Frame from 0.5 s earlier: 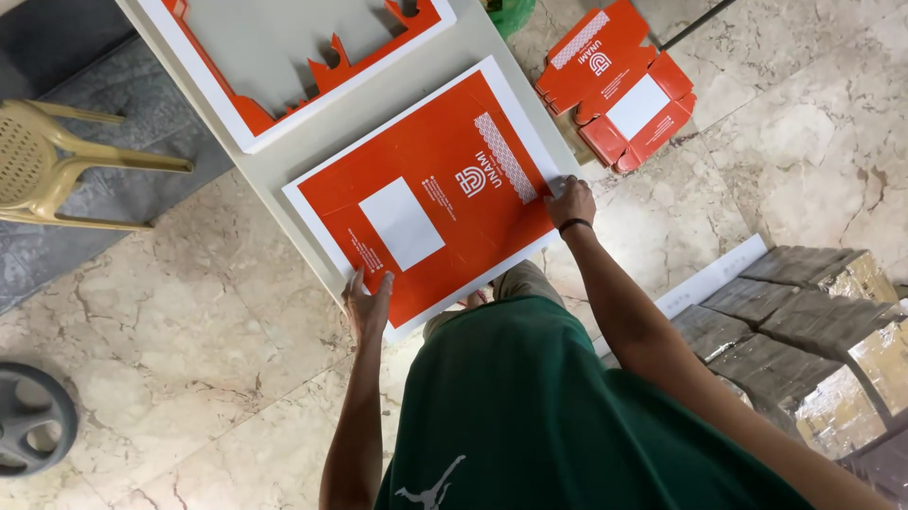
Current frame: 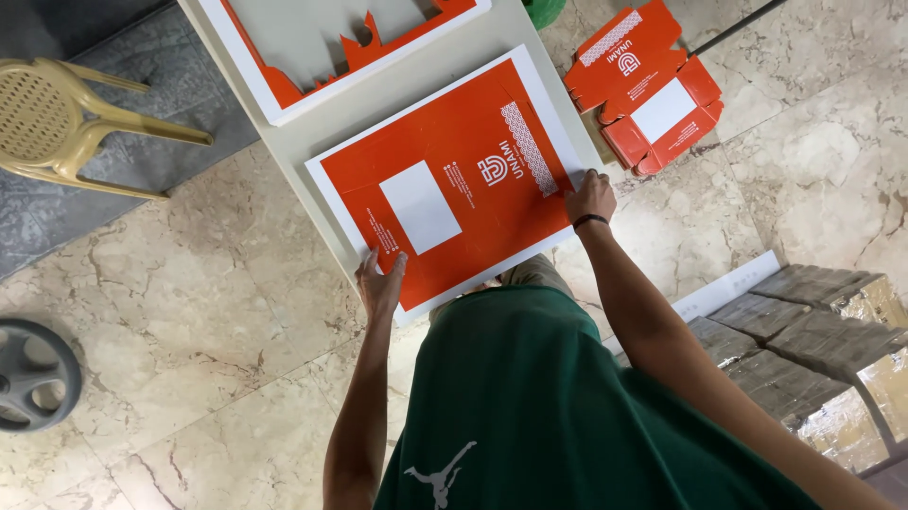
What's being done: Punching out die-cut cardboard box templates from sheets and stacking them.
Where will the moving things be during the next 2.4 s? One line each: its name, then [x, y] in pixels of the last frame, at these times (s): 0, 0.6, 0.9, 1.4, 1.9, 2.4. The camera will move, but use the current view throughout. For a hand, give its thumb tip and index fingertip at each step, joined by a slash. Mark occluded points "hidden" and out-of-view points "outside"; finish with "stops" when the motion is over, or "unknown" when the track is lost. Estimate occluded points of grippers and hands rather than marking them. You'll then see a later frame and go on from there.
left hand: [407, 255]/[378, 249] [403, 260]/[377, 251] [387, 263]/[374, 254] [376, 256]/[356, 255] stops
right hand: [570, 193]/[585, 183] [577, 180]/[589, 164] [584, 174]/[586, 170] [577, 195]/[593, 177] [580, 196]/[595, 181] [580, 198]/[595, 184]

